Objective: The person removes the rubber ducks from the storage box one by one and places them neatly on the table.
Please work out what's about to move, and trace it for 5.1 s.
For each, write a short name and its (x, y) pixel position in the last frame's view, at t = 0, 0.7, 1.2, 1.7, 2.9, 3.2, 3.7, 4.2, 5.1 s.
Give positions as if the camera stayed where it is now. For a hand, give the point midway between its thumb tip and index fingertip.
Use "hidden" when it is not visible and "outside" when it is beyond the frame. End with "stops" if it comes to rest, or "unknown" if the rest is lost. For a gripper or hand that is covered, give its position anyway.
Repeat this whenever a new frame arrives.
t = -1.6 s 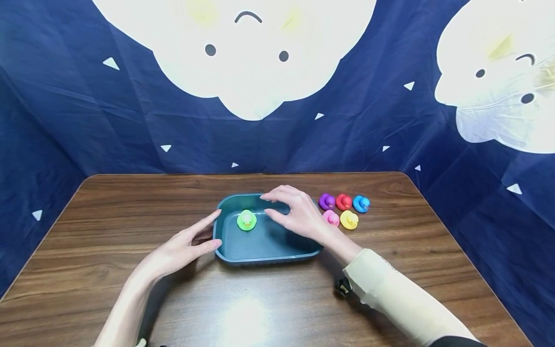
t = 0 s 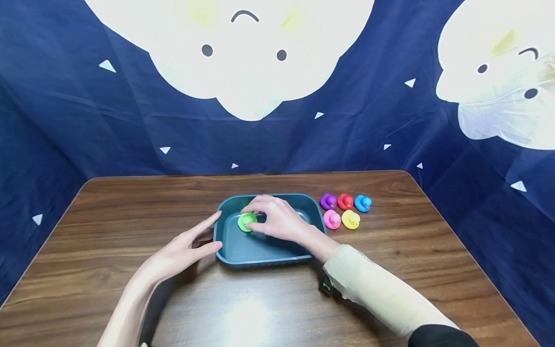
green rubber duck: (247, 222) (247, 223) (247, 222) (250, 220) (271, 212) (279, 211) (290, 208) (303, 205) (328, 205)
right hand: (235, 221) (235, 224) (236, 222) (238, 220) (261, 214) (269, 212) (282, 209) (295, 206) (322, 207)

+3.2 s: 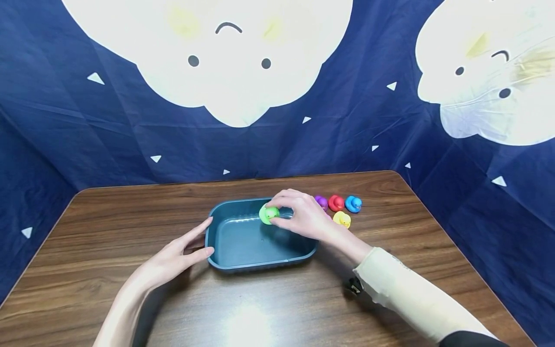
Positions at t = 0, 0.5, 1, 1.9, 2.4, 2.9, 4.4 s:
green rubber duck: (269, 214) (280, 210) (293, 207) (317, 207) (328, 206) (340, 209) (360, 218)
right hand: (260, 216) (272, 212) (285, 209) (312, 208) (323, 208) (336, 211) (358, 219)

